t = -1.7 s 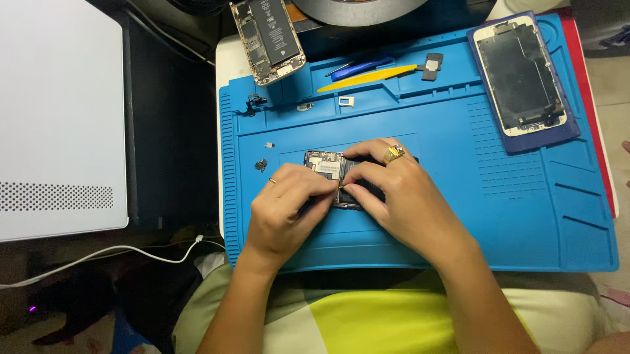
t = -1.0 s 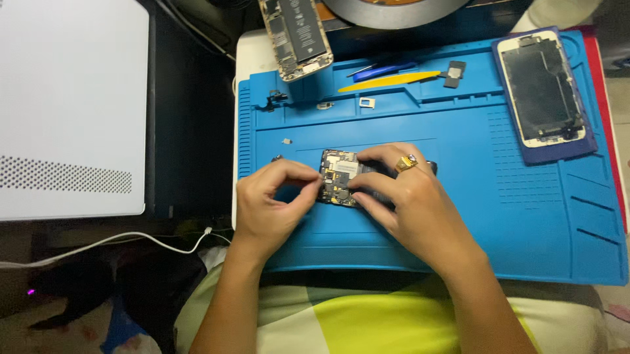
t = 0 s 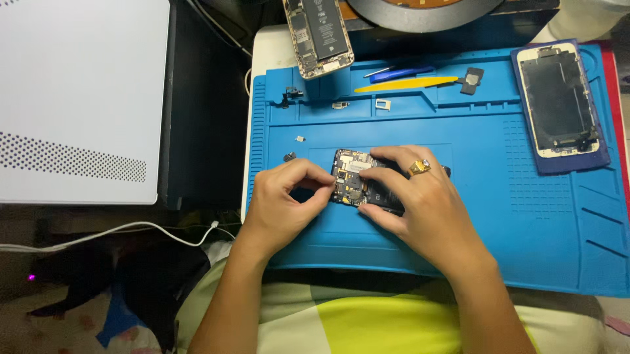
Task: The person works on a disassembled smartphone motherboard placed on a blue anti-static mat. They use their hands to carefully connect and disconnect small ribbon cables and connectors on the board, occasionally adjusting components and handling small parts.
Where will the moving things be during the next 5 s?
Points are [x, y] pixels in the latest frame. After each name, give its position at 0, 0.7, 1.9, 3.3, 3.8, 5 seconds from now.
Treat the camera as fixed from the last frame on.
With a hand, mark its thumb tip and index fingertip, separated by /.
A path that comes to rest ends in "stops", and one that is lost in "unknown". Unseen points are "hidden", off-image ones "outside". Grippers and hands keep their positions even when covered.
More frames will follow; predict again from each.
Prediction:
left hand: [329, 186]/[333, 184] [329, 188]/[334, 185] [333, 191]/[330, 194] [337, 191]/[336, 190] [342, 194]/[340, 190] [333, 194]/[338, 192]
right hand: [364, 208]/[365, 174] [364, 209]/[366, 174] [362, 209]/[366, 174] [362, 209]/[366, 175] [361, 210]/[365, 174] [337, 194]/[342, 190]

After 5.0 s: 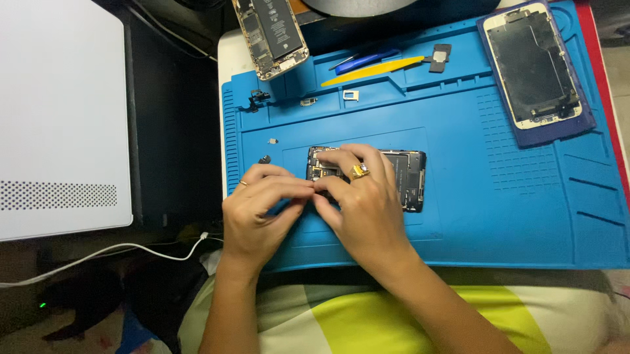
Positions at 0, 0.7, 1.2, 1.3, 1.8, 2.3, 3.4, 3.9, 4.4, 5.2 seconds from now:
right hand: [313, 193]/[317, 188] [316, 192]/[320, 190] [315, 192]/[321, 191] [316, 190]/[322, 192] [319, 194]/[320, 191] [320, 192]/[321, 190] [318, 196]/[318, 183] [328, 203]/[320, 176] [327, 205]/[324, 172] [340, 211]/[340, 158]

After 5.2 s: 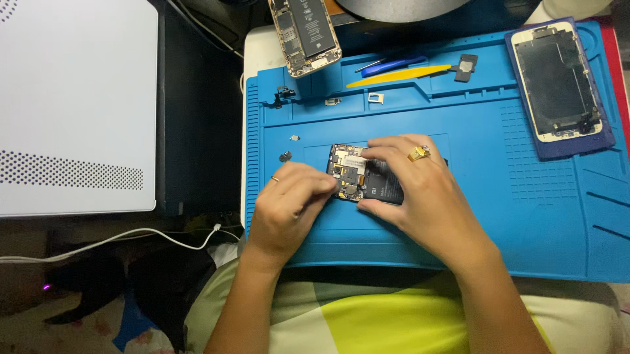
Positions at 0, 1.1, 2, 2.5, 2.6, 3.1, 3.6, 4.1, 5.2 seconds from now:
left hand: [332, 188]/[331, 186] [334, 190]/[333, 185] [333, 189]/[332, 185] [331, 190]/[333, 187] [332, 188]/[331, 186] [333, 188]/[327, 185] [333, 187]/[323, 187] [335, 182]/[327, 182] [325, 164]/[323, 156]
right hand: [359, 210]/[363, 158] [360, 208]/[364, 160] [359, 208]/[363, 161] [359, 208]/[363, 162] [359, 208]/[363, 161] [359, 208]/[364, 162] [343, 207]/[345, 182] [341, 190]/[348, 189] [359, 203]/[367, 202]

